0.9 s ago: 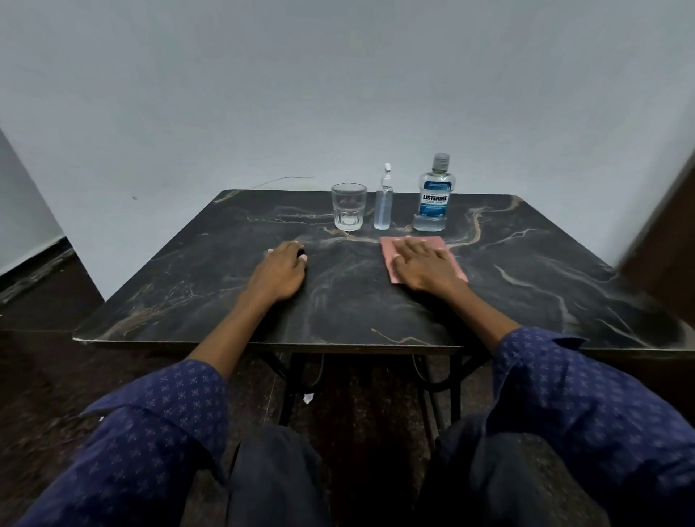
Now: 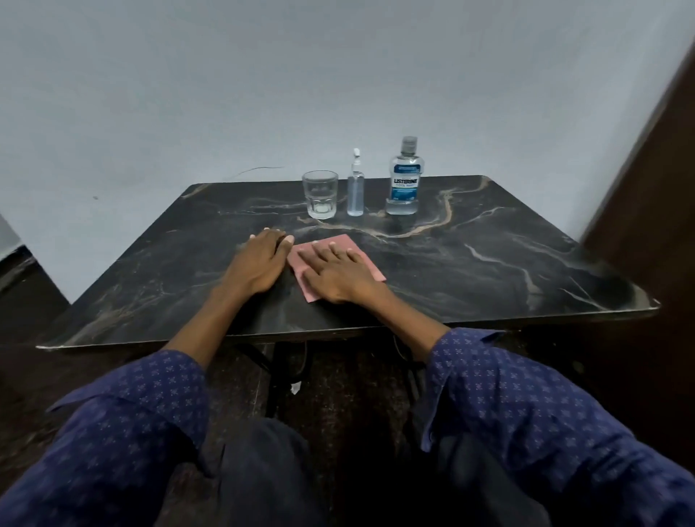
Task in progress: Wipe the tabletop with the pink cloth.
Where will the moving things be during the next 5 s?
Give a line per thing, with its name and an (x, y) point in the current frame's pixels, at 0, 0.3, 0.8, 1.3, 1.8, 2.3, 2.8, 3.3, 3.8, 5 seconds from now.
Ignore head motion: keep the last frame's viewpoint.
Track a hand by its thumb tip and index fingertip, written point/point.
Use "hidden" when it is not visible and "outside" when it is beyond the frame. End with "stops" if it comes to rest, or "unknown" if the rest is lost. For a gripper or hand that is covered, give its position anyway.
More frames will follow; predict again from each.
pink cloth: (336, 267) (495, 257) (402, 278) (464, 241) (279, 252) (265, 239) (328, 243) (304, 278) (358, 285) (378, 249)
left hand: (286, 239)/(286, 244) (305, 246)/(299, 252) (337, 251)/(339, 248) (334, 253)/(334, 251) (217, 237)/(224, 234) (214, 237)/(223, 243) (216, 230)/(220, 255) (230, 235)/(229, 259) (245, 237)/(239, 261) (350, 241)/(347, 242)
right hand: (307, 267)/(307, 247) (467, 251)/(473, 236) (377, 275)/(376, 254) (439, 233)/(455, 221) (248, 254)/(251, 237) (239, 240)/(244, 226) (292, 243)/(299, 228) (268, 281)/(266, 262) (321, 281)/(328, 262) (386, 233)/(388, 234)

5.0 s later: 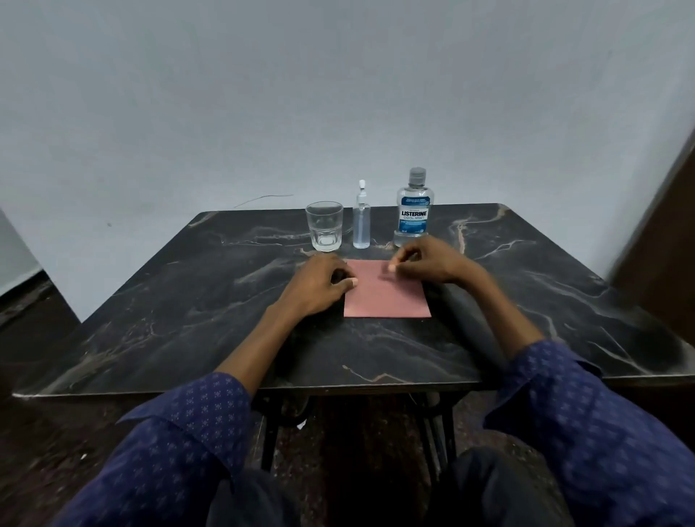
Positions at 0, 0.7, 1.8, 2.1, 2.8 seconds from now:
pink cloth: (386, 288) (386, 288) (311, 263) (277, 252) (268, 248)
left hand: (354, 280)/(352, 279) (360, 283)/(357, 281) (296, 262)/(293, 244) (264, 269)/(270, 251) (253, 261)/(256, 242)
right hand: (393, 271)/(396, 272) (406, 287)/(410, 283) (328, 252)/(332, 246) (289, 239)/(301, 229) (268, 268)/(278, 243)

